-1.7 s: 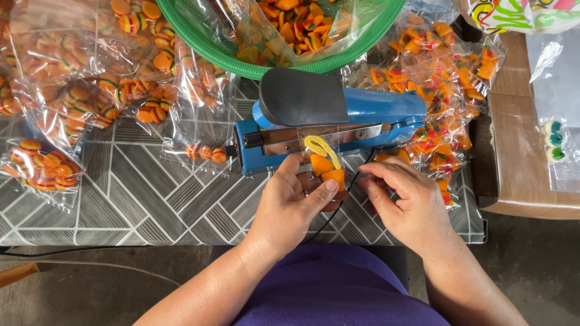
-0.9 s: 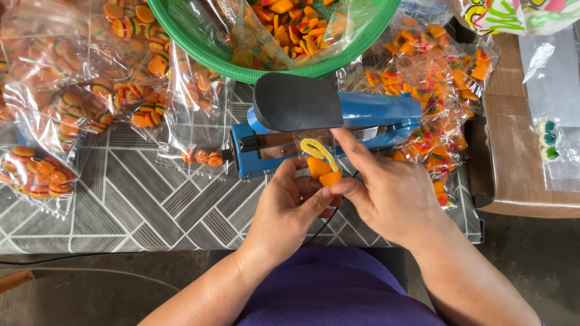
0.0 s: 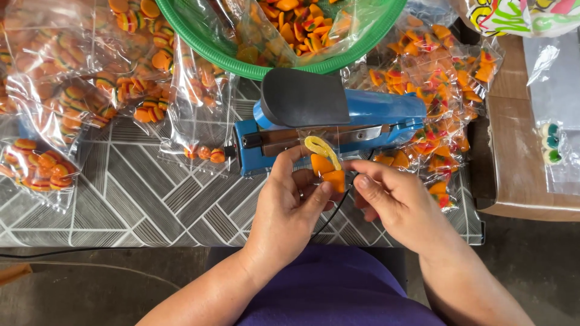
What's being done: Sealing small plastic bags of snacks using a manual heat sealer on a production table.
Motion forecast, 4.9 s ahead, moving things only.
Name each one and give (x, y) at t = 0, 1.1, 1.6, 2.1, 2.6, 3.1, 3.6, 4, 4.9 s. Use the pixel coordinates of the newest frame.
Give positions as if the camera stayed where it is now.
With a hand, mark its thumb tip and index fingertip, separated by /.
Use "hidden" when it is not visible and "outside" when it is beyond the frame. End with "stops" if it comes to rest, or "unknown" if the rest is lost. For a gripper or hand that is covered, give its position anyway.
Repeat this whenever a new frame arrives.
narrow clear plastic bag with gummies: (324, 160) (321, 162) (320, 161) (319, 163) (322, 165) (318, 166) (321, 172) (321, 176) (333, 186)
left hand: (329, 183)/(316, 153) (280, 145)/(274, 152) (284, 122)/(284, 123) (295, 130)/(301, 116) (300, 126)/(292, 140) (300, 139)/(298, 145) (316, 193)/(310, 194) (321, 203)/(312, 203) (298, 184)/(297, 171)
right hand: (358, 180)/(344, 165) (332, 151)/(342, 179) (332, 150)/(339, 179) (330, 152)/(340, 180) (334, 151)/(320, 170) (328, 166)/(325, 183) (334, 190)/(333, 185) (341, 194)/(337, 188) (346, 182)/(339, 180)

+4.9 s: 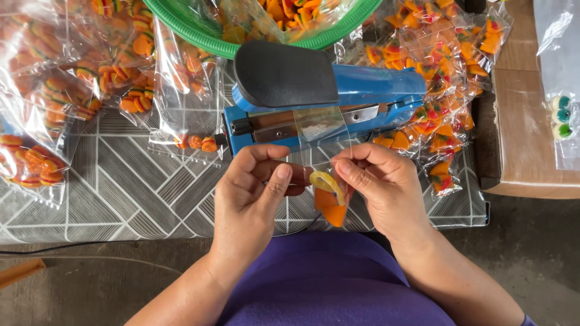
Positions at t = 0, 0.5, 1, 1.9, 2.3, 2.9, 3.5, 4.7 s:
blue heat sealer with black handle: (321, 98) (321, 98) (321, 98) (310, 110) (308, 112) (305, 116) (311, 116) (311, 113)
narrow clear plastic bag with gummies: (326, 170) (316, 170) (315, 162) (313, 158) (314, 160) (309, 157) (305, 154) (305, 154)
left hand: (289, 169)/(288, 156) (302, 169)/(303, 173) (314, 155)/(319, 157) (304, 147)/(310, 149) (306, 149)/(312, 151) (311, 186)/(306, 167) (237, 129)/(246, 126) outside
right hand: (340, 165)/(333, 164) (330, 163)/(327, 170) (331, 146)/(324, 153) (308, 50)/(367, 90) (300, 58)/(357, 104) (295, 66)/(356, 104) (296, 67)/(345, 105) (302, 62)/(351, 103)

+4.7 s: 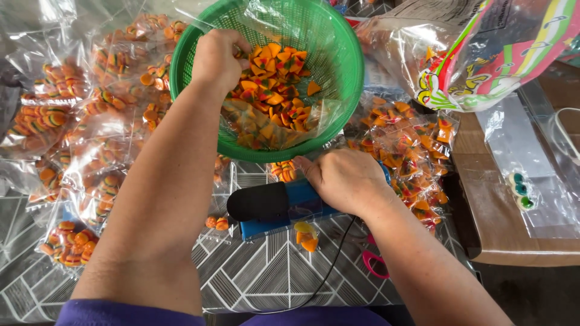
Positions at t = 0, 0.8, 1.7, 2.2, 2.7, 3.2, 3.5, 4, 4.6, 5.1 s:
handful of orange gummy candies: (243, 60) (235, 193) hidden hidden hidden (340, 286) (340, 285) (340, 284) (337, 283) (335, 281)
left hand: (244, 65)/(249, 54) (227, 197)/(225, 183) (316, 256)/(287, 212) (338, 241)/(314, 196) (279, 242)/(263, 233) (307, 268)/(274, 270) (308, 257)/(278, 255) (302, 274)/(312, 269) (318, 232)/(316, 248) (249, 212)/(244, 218)
right hand: (296, 161)/(336, 190) (346, 263)/(337, 253) (324, 273)/(328, 280) (319, 276)/(322, 279) (317, 278)/(324, 285) (315, 279)/(323, 287) (316, 280)/(323, 288) (320, 280)/(326, 287) (319, 279)/(330, 286) (312, 282)/(315, 278)

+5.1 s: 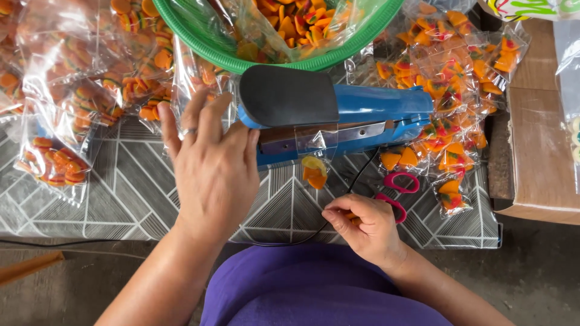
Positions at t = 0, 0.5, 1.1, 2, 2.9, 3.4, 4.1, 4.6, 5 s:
narrow clear plastic bag with gummies: (314, 159) (314, 159) (314, 159) (314, 159) (316, 164) (322, 162) (325, 161) (338, 165) (317, 189)
handful of orange gummy candies: (351, 216) (352, 219) (354, 220) (356, 217) (354, 219) (353, 218) (351, 216) (375, 204) (383, 199)
left hand: (258, 130)/(252, 138) (285, 108)/(294, 95) (293, 125)/(299, 99) (281, 136)/(299, 125) (283, 130)/(295, 135) (311, 141)/(291, 130) (309, 144)/(306, 147) (328, 183)/(326, 189) (319, 165)/(322, 156)
right hand: (325, 214)/(328, 211) (326, 210)/(327, 212) (326, 209)/(328, 213) (329, 210)/(333, 215) (327, 211)/(330, 214) (327, 212)/(330, 215) (327, 213)/(329, 216) (347, 201)/(358, 164) (317, 213)/(319, 222)

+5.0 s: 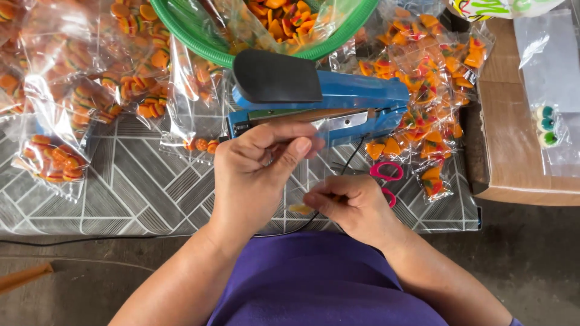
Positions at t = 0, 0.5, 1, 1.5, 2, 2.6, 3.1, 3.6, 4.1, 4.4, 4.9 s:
narrow clear plastic bag with gummies: (306, 168) (342, 146) (337, 144) (340, 144) (340, 142) (340, 139) (328, 156) (329, 153) (331, 150) (334, 151) (330, 154)
handful of orange gummy candies: (369, 182) (378, 176) (410, 137) (369, 133) (356, 130) (391, 109) (426, 88) (392, 99) (337, 142) (344, 141) (333, 148)
left hand: (307, 145)/(310, 138) (341, 139)/(341, 145) (338, 138)/(347, 139) (341, 142)/(351, 120) (343, 143)/(352, 118) (335, 136)/(344, 113) (327, 162)/(331, 129) (327, 160)/(336, 125) (333, 160)/(341, 129) (339, 164)/(347, 129) (345, 167)/(343, 132)
right hand: (308, 196)/(311, 206) (375, 156)/(360, 148) (397, 142)/(396, 118) (365, 131)/(355, 119) (360, 125)/(361, 119) (343, 148)/(346, 139) (401, 88)/(393, 68) (386, 101)/(379, 82) (353, 92)/(361, 94) (347, 99)/(346, 104) (353, 132)/(334, 126)

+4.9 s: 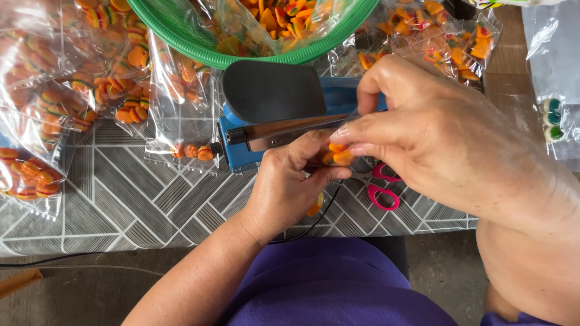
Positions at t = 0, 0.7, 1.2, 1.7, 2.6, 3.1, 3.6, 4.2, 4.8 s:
blue heat sealer with black handle: (312, 109) (312, 109) (312, 109) (312, 109) (312, 109) (312, 109) (306, 116) stops
narrow clear plastic bag with gummies: (333, 159) (331, 167) (334, 166) (326, 176) (302, 167) (304, 169) (302, 170) (303, 171) (306, 172)
handful of orange gummy candies: (338, 155) (332, 166) (337, 163) (329, 179) (294, 158) (302, 157) stops
left hand: (351, 174)/(349, 137) (356, 178)/(343, 153) (349, 180)/(340, 148) (308, 162)/(307, 158) (312, 164)/(304, 173) (310, 163)/(311, 160) (309, 163)/(311, 158) (309, 164)/(312, 157) (316, 174)/(311, 157)
right hand: (361, 139)/(341, 133) (352, 161)/(333, 154) (361, 149)/(350, 139) (352, 143)/(345, 148) (299, 195)/(293, 145) (414, 136)/(380, 126) (304, 68)/(338, 100) (286, 79)/(340, 116) (290, 79)/(341, 111)

